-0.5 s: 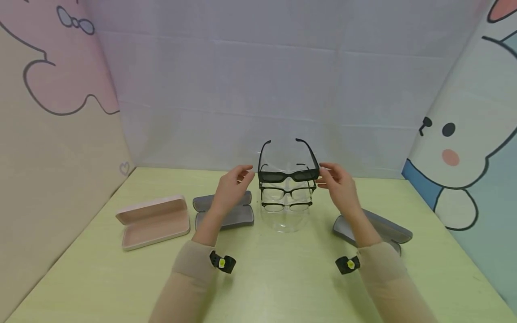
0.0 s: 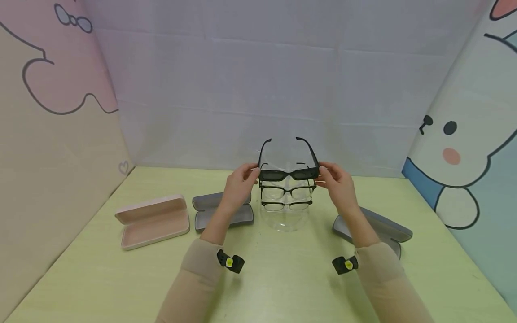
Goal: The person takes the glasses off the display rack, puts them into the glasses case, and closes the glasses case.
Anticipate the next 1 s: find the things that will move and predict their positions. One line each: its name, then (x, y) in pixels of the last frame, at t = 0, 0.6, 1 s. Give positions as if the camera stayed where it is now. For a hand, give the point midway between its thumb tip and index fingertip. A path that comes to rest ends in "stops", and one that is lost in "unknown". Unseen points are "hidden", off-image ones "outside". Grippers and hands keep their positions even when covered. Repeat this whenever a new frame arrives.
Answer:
black sunglasses: (289, 174) (282, 181) (278, 191)
left hand: (258, 166) (249, 171) (242, 179)
right hand: (318, 164) (315, 174) (312, 181)

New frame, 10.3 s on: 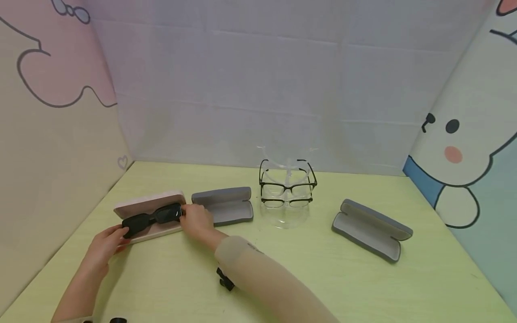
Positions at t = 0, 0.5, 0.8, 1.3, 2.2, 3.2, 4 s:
left hand: (122, 226) (112, 216) (112, 203) (119, 203) (121, 210) (126, 231) (152, 209)
right hand: (178, 212) (180, 202) (178, 191) (173, 192) (173, 200) (180, 217) (190, 203)

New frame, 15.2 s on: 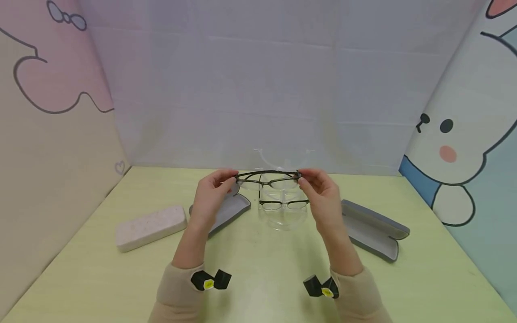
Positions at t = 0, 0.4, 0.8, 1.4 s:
black-framed clear eyeglasses: (267, 179) (255, 190) (241, 199) hidden
left hand: (235, 176) (226, 189) (215, 202) unknown
right hand: (298, 177) (281, 185) (266, 192) unknown

